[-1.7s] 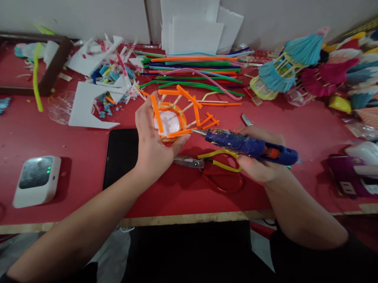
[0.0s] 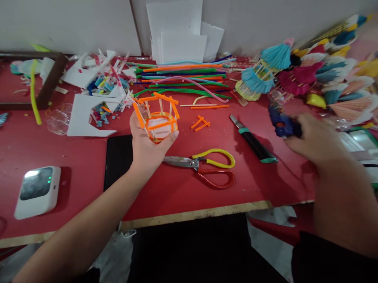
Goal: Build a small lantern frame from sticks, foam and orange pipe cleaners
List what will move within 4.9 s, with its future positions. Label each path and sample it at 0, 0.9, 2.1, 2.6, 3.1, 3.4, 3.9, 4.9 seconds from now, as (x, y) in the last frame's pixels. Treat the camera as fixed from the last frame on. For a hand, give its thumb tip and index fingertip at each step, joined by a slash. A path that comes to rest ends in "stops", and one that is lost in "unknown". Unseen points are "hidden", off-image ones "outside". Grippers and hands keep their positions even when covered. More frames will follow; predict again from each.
orange lantern frame: (158, 119) (162, 121) (180, 136) (181, 136) (180, 136) (180, 136) (180, 135) (204, 124)
short orange pipe cleaner piece: (197, 123) (196, 125) (197, 137) (197, 137) (197, 137) (197, 136) (197, 137) (205, 143)
left hand: (178, 134)/(150, 111) (181, 135)/(153, 115) (193, 152)/(183, 121) (194, 154)/(183, 121) (196, 153)/(184, 123) (196, 155)/(185, 126) (196, 152)/(184, 122) (192, 150)/(173, 120)

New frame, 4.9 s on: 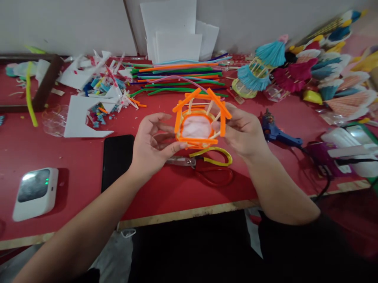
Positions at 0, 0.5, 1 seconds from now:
orange lantern frame: (199, 123) (197, 142) (185, 134)
short orange pipe cleaner piece: (198, 141) (210, 163) (198, 156)
right hand: (211, 128)/(205, 117) (203, 135)/(199, 130) (209, 149)/(203, 114)

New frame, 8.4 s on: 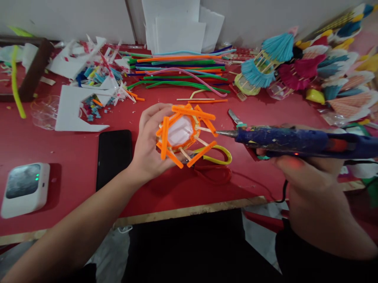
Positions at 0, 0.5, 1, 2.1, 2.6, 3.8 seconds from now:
orange lantern frame: (183, 134) (170, 120) (162, 115) (164, 117) (171, 122) hidden
blue hot glue gun: (298, 142) (277, 122) (271, 122) stops
short orange pipe cleaner piece: (202, 154) (190, 135) (181, 123) (186, 127) (191, 135) hidden
short orange pipe cleaner piece: hidden (206, 121) (206, 121) (210, 109) (200, 118) hidden
left hand: (194, 162)/(177, 111) (189, 149)/(168, 110) (180, 138)/(161, 105) (182, 141)/(156, 106) (187, 145)/(161, 107) unknown
right hand: (268, 154)/(272, 158) (275, 135)/(273, 120) (255, 117)/(247, 116) (204, 118)/(214, 116) (194, 121)/(206, 134) (200, 152)/(197, 109)

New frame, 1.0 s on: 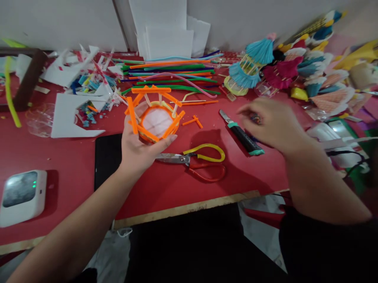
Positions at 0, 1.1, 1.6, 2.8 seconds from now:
orange lantern frame: (155, 118) (157, 120) (164, 124) hidden
short orange pipe cleaner piece: (174, 125) (179, 128) (183, 136) hidden
short orange pipe cleaner piece: (198, 122) (200, 110) (190, 120) hidden
left hand: (174, 139)/(154, 109) (176, 142)/(149, 110) (180, 145)/(154, 111) unknown
right hand: (243, 116)/(236, 116) (193, 119)/(202, 117) (183, 122)/(196, 134) (192, 151)/(185, 111)

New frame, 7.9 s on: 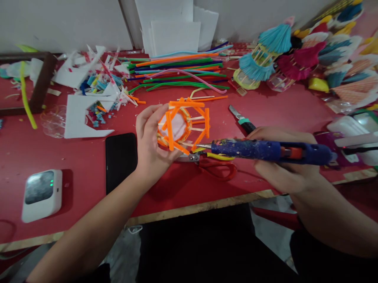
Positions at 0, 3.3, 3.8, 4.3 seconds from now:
orange lantern frame: (181, 127) hidden (169, 118) hidden
blue hot glue gun: (269, 152) (280, 129) stops
short orange pipe cleaner piece: (200, 139) hidden (187, 129) hidden
short orange pipe cleaner piece: (207, 123) hidden (194, 111) hidden
short orange pipe cleaner piece: hidden (212, 104) (213, 106) (227, 86)
right hand: (253, 159)/(258, 160) (214, 96)/(210, 103) (213, 96)/(212, 101) (218, 92)/(222, 90)

